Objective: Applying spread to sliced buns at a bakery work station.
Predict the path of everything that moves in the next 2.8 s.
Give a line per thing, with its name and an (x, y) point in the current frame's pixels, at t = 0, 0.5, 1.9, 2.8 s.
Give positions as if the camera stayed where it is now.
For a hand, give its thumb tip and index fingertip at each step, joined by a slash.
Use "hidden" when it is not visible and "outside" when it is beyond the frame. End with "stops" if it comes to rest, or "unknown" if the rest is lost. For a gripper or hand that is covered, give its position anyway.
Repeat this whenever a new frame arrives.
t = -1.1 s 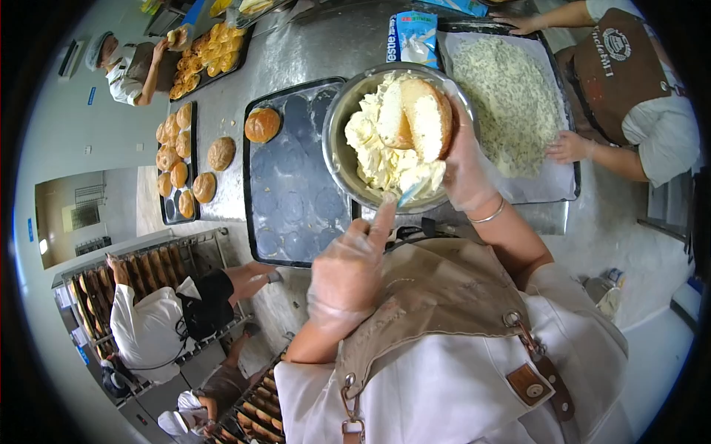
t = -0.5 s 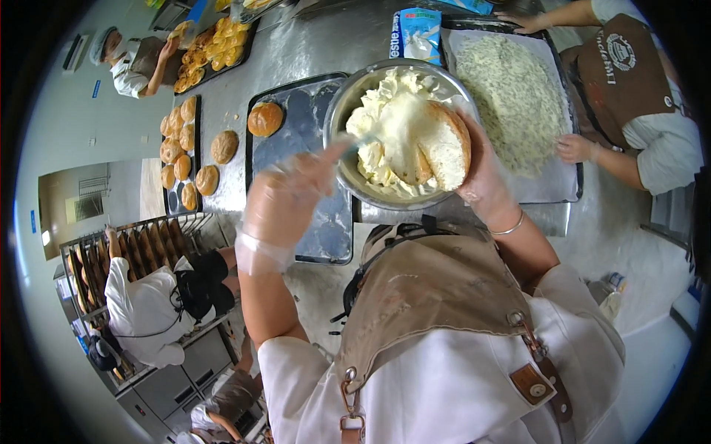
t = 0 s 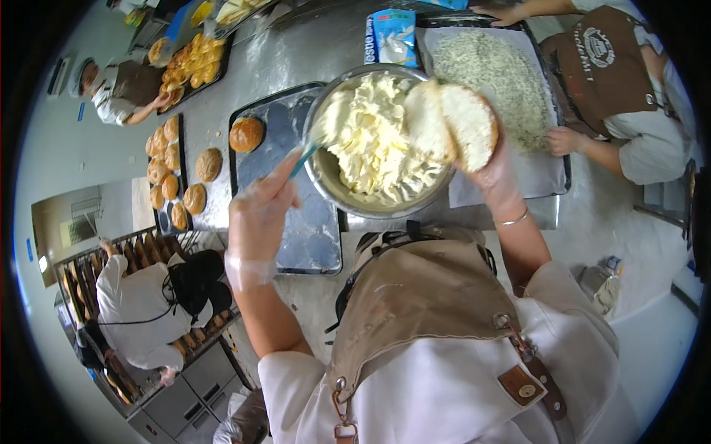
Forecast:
teal-handled spatula: (311, 150) (262, 186) (220, 225) (301, 141)
sliced golden bun: (453, 124) (490, 82) (494, 93) (494, 93)
sliced golden bun: (246, 134) (246, 134) (230, 153) (389, 159)
left hand: (291, 189)/(294, 158) (258, 229)/(251, 210) (231, 239)/(226, 231) (349, 175)/(328, 150)
right hand: (476, 134)/(469, 94) (476, 86)/(483, 68) (215, 153)/(221, 145) (419, 136)/(386, 129)

